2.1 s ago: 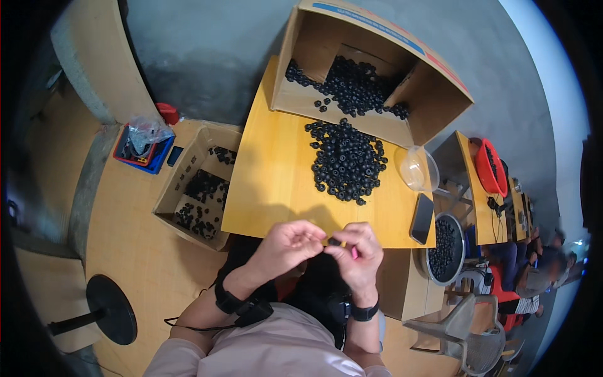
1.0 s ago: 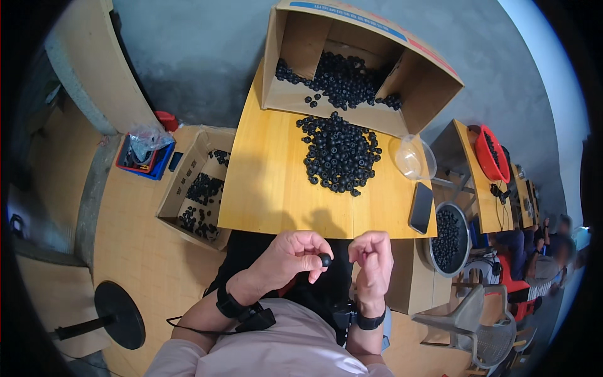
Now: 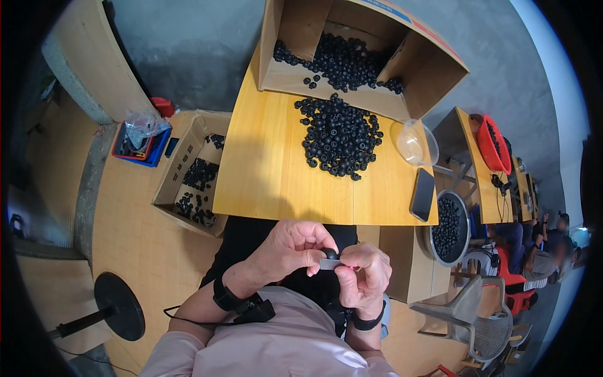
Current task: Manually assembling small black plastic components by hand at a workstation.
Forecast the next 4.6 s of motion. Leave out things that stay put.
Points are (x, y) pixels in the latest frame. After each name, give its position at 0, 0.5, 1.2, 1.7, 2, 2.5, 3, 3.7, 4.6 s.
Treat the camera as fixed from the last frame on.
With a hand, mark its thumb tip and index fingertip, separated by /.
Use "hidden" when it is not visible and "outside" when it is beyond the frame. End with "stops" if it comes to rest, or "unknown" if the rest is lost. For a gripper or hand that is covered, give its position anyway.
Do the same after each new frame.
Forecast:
small knife with pink handle: (336, 265) (346, 238) (354, 213) (360, 185) (323, 220) (332, 242) (344, 254) (328, 262) (339, 255)
small round black plastic cap: (329, 254) (321, 259) (214, 196) (194, 181) (267, 212) (298, 236) (316, 247) stops
left hand: (330, 257)/(332, 253) (322, 261)/(321, 257) (214, 199)/(215, 187) (191, 181)/(193, 177) (270, 217)/(268, 206) (303, 241)/(301, 229) (322, 247)/(314, 241) (323, 256)/(321, 244) (317, 253)/(316, 245)
right hand: (335, 263)/(346, 261) (395, 223)/(395, 227) (339, 204)/(343, 204) (357, 185)/(363, 179) (296, 211)/(303, 213) (302, 235)/(306, 240) (321, 249)/(324, 249) (326, 263)/(339, 256) (314, 255)/(323, 254)

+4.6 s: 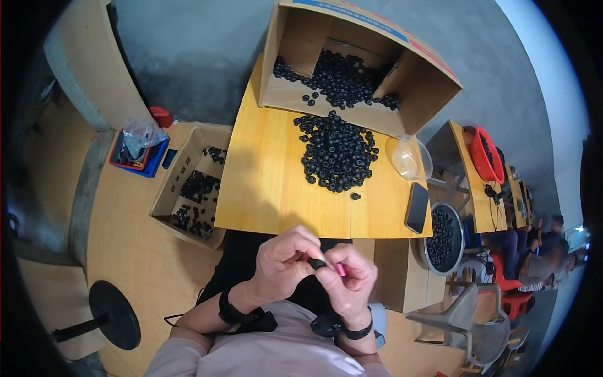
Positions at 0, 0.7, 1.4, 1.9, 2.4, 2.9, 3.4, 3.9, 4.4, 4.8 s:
small knife with pink handle: (339, 268) (323, 261) (305, 266) (307, 264) (331, 253) (358, 202) (348, 260) (349, 272) (341, 277) (331, 282)
small round black plastic cap: (318, 264) (298, 258) (299, 256) (301, 256) (268, 241) hidden hidden hidden hidden hidden
small round black plastic cap: (355, 196) (355, 196) (355, 196) (355, 196) (355, 196) (356, 196) (325, 262) (325, 266) (322, 272) (325, 273)
left hand: (319, 265)/(318, 258) (302, 260)/(299, 252) (300, 258)/(300, 250) (300, 256)/(301, 251) (274, 242)/(270, 236) (197, 197)/(193, 179) (322, 260)/(325, 257) (321, 262)/(329, 263) (323, 275)/(327, 270) (325, 278)/(325, 274)
right hand: (316, 267)/(325, 266) (309, 261)/(308, 257) (305, 268)/(312, 254) (306, 266)/(311, 256) (313, 246)/(319, 247) (353, 201)/(358, 195) (317, 272)/(324, 254) (320, 269)/(325, 256) (346, 276)/(352, 268) (329, 281)/(341, 278)

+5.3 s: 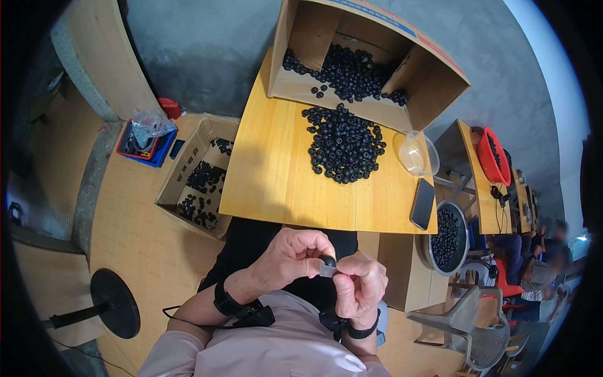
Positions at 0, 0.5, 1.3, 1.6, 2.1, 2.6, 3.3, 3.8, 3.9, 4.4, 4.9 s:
small knife with pink handle: (332, 271) (359, 237) (340, 257) (344, 246) (347, 188) (354, 232) (364, 264) (351, 258) (338, 260) (326, 255) (321, 257)
small round black plastic cap: (328, 261) (320, 261) (308, 254) (295, 235) hidden hidden hidden hidden hidden hidden hidden
small round black plastic cap: hidden hidden hidden hidden hidden (334, 218) (324, 254) (320, 246) stops
left hand: (330, 267)/(329, 264) (324, 262)/(321, 262) (317, 262)/(315, 253) (301, 243)/(303, 237) (195, 185)/(196, 183) (293, 219)/(297, 212) (326, 257)/(327, 254) (321, 250)/(322, 249) (320, 246)/(321, 244) (322, 249)/(322, 244) (320, 249)/(318, 248)
right hand: (333, 271)/(344, 270) (365, 241)/(365, 239) (316, 255)/(322, 260) (323, 232)/(325, 238) (346, 189)/(348, 179) (329, 224)/(333, 214) (333, 265)/(346, 244) (330, 251)/(338, 240) (332, 258)/(341, 244) (320, 256)/(336, 255) (330, 246)/(341, 250)

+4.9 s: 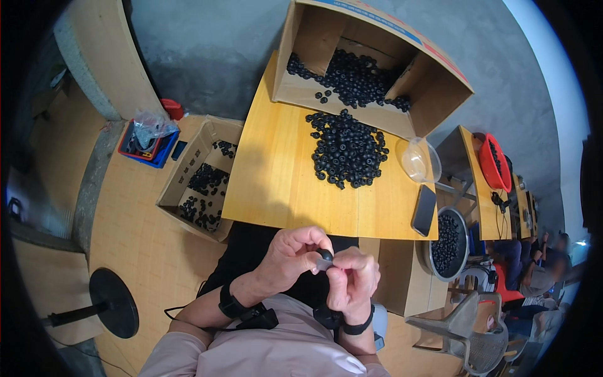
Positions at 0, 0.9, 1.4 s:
small knife with pink handle: (326, 265) (337, 227) (320, 180)
small round black plastic cap: (325, 254) (268, 223) hidden
left hand: (326, 257)/(324, 256) (269, 227)/(274, 220) (202, 189)/(206, 185)
right hand: (335, 254)/(346, 259) (321, 225)/(335, 212) (324, 183)/(328, 177)

